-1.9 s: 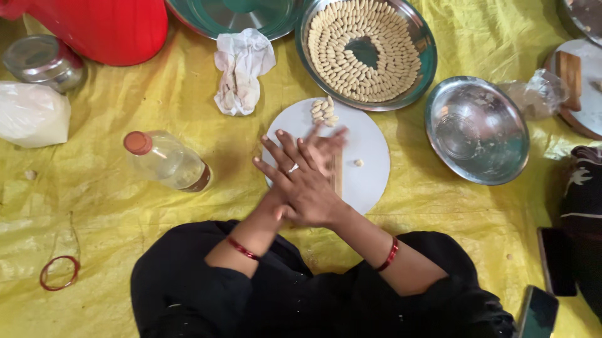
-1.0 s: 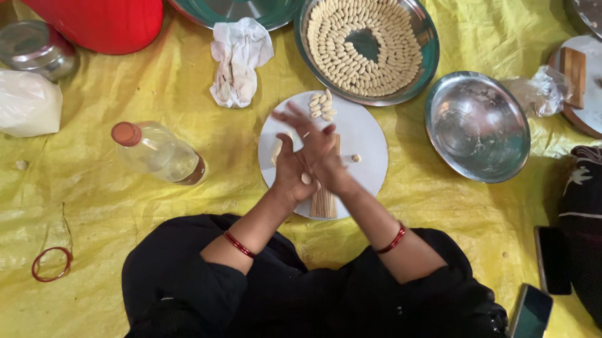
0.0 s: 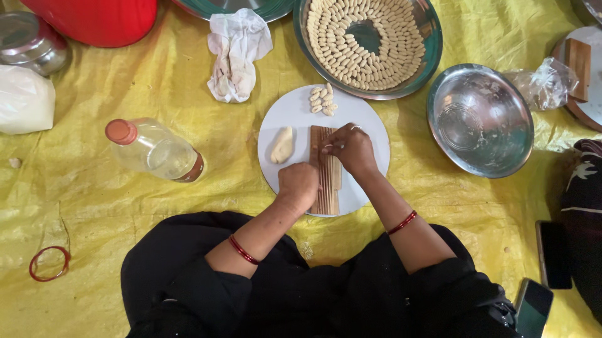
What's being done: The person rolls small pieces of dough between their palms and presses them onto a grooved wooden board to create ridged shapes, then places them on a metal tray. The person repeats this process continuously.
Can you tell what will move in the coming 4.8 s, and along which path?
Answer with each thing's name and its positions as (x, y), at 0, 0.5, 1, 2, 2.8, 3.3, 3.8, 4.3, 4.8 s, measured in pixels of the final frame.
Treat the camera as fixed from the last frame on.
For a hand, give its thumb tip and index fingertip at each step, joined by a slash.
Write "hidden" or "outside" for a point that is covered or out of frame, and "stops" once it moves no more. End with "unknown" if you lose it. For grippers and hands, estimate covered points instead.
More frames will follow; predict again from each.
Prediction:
small dough piece: hidden hidden (328, 129) (315, 120) stops
small dough piece: hidden hidden hidden (351, 150) (330, 161) (310, 172) (317, 160) (321, 153) (324, 142)
left hand: (316, 181)/(310, 151) (313, 178)/(312, 147) (309, 177)/(312, 157) (323, 156)/(322, 147) (297, 139)/(343, 135) (289, 124)/(342, 127) (298, 117)/(327, 117) (316, 189)/(311, 190) (315, 188)/(312, 192)
right hand: (324, 152)/(328, 141) (324, 141)/(333, 123) (330, 117)/(336, 113) (347, 152)/(349, 146) (264, 181)/(268, 124) (309, 155)/(287, 121) (314, 158)/(317, 147) (322, 155)/(328, 144) (323, 138)/(329, 126)

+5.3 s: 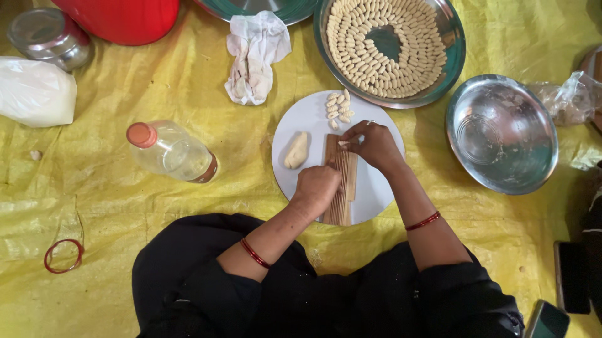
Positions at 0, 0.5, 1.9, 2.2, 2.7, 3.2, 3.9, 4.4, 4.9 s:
small dough piece: (343, 144) (349, 132) (368, 49) (365, 47) hidden hidden hidden hidden hidden
small dough piece: (346, 95) (346, 95) (346, 95) (346, 95) (346, 95) (352, 86) (378, 55) (368, 48) hidden
left hand: (335, 186)/(334, 192) (350, 171)/(340, 177) (357, 166)/(346, 171) stops
right hand: (344, 151)/(346, 138) (349, 137)/(352, 129) (375, 49)/(376, 45) (375, 46)/(369, 42) (353, 92)/(346, 86) (354, 92)/(352, 82) (379, 55)/(385, 54) (376, 46)/(371, 44) (376, 52)/(372, 41)

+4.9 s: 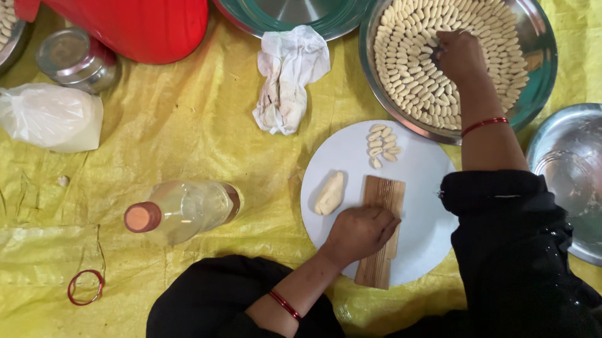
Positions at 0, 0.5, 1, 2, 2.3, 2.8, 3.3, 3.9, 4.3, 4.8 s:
small dough piece: (377, 128) (377, 128) (378, 130) (437, 62) hidden hidden hidden hidden hidden hidden
small dough piece: (374, 136) (374, 136) (374, 136) (374, 136) (374, 136) (373, 136) (380, 131) (438, 66) hidden hidden
right hand: (444, 50)/(440, 36) (440, 55)/(433, 40) (383, 134)/(378, 125) (443, 63)/(443, 56) (451, 53)/(448, 49) (375, 139)/(375, 133) (379, 137)/(380, 130) (443, 66)/(445, 63) (448, 61)/(445, 58) (389, 147)/(390, 137)

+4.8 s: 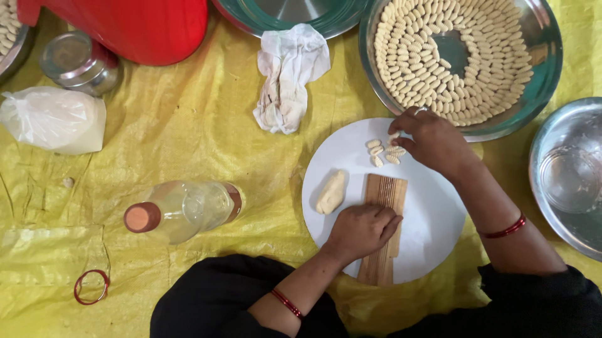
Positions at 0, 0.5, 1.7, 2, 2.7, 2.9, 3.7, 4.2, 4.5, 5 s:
small dough piece: (393, 136) (464, 67) (447, 57) (446, 58) hidden hidden hidden hidden hidden hidden
small dough piece: (393, 138) (393, 138) (393, 138) (393, 138) (393, 138) (393, 138) (430, 116) (455, 62) (450, 63) (455, 61)
right hand: (392, 142)/(392, 131) (466, 70)/(474, 61) (454, 56)/(455, 56) (451, 58)/(455, 55) (452, 60)/(450, 57) (456, 55)/(452, 52) (430, 119)/(431, 107) (464, 56)/(459, 55) (456, 61)/(456, 59) (387, 154)/(381, 143)

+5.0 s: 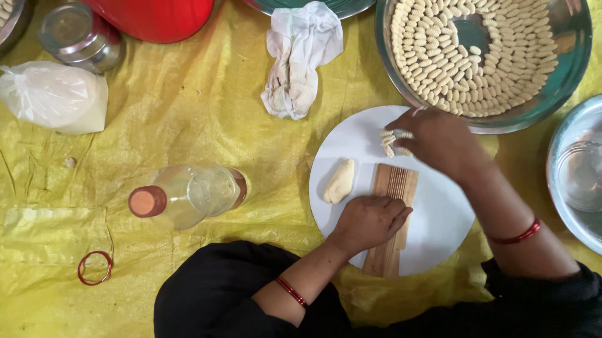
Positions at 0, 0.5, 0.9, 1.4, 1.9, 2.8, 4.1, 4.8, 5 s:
small dough piece: (386, 133) (413, 113) (494, 42) (482, 41) (482, 41) hidden hidden hidden hidden
small dough piece: (410, 142) (410, 142) (410, 142) (410, 142) (412, 145) (462, 40) (466, 42) hidden hidden
small dough piece: (406, 134) (406, 134) (406, 134) (406, 134) (406, 134) (406, 134) (406, 134) (421, 135) (472, 54)
right hand: (398, 145)/(392, 133) (415, 122)/(418, 108) (495, 46)/(504, 36) (495, 41)/(489, 39) (411, 159)/(409, 136) (470, 37)/(468, 33) (470, 42)/(469, 39) (416, 141)/(414, 133) (468, 58)/(472, 52)

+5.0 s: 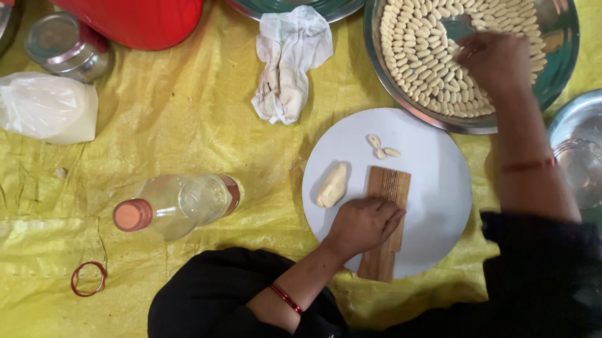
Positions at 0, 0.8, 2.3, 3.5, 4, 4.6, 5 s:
small dough piece: (379, 153) (379, 153) (379, 153) (379, 153) (379, 153) (470, 42) hidden
small dough piece: (373, 141) (373, 141) (455, 18) hidden hidden hidden hidden
small dough piece: (391, 151) (391, 151) (391, 151) (458, 21) hidden hidden hidden
right hand: (460, 57)/(463, 52) (459, 29)/(451, 24) (479, 16)/(459, 11) (470, 19)/(466, 13) (407, 116)/(408, 107) (484, 41)/(473, 34) (489, 12)/(473, 12)

